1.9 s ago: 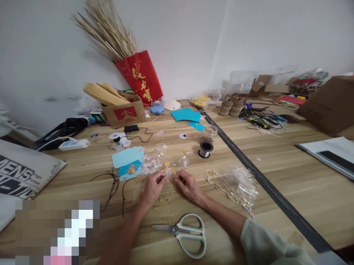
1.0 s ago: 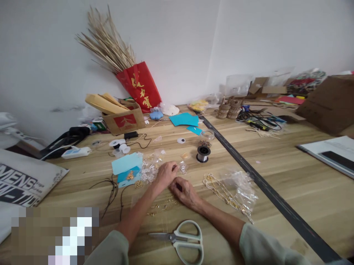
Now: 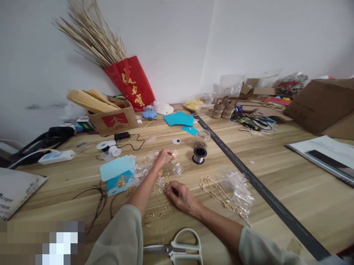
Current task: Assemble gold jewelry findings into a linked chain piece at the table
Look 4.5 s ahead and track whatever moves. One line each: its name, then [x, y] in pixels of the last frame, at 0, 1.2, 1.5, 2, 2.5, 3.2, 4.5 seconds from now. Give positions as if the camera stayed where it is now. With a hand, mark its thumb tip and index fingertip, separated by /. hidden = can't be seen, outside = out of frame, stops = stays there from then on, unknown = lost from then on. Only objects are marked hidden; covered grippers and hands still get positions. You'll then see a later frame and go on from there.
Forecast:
left hand: [175, 159]/[174, 157] [179, 159]/[182, 158] [181, 163]/[183, 162] [177, 160]/[180, 162] [178, 160]/[179, 162] [175, 162]/[177, 163] [168, 159]/[167, 159]

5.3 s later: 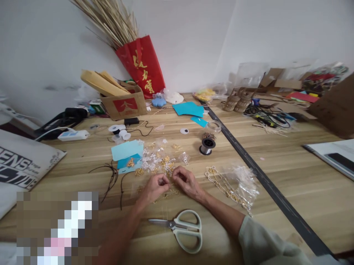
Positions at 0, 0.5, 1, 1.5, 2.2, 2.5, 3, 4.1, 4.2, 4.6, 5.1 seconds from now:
small gold jewelry finding: [169, 184] [172, 182] [169, 180] [169, 177] [169, 177] [170, 177] [170, 177] [172, 180] stops
left hand: [171, 186]/[168, 186] [172, 187]/[172, 188] [168, 183]/[168, 184] [168, 180]/[170, 178] [169, 180]/[170, 178] [170, 178]/[170, 175] [171, 178]/[169, 177] [173, 182]/[171, 179] [172, 183]/[171, 179] [172, 183]/[171, 175] [174, 180]/[174, 184]

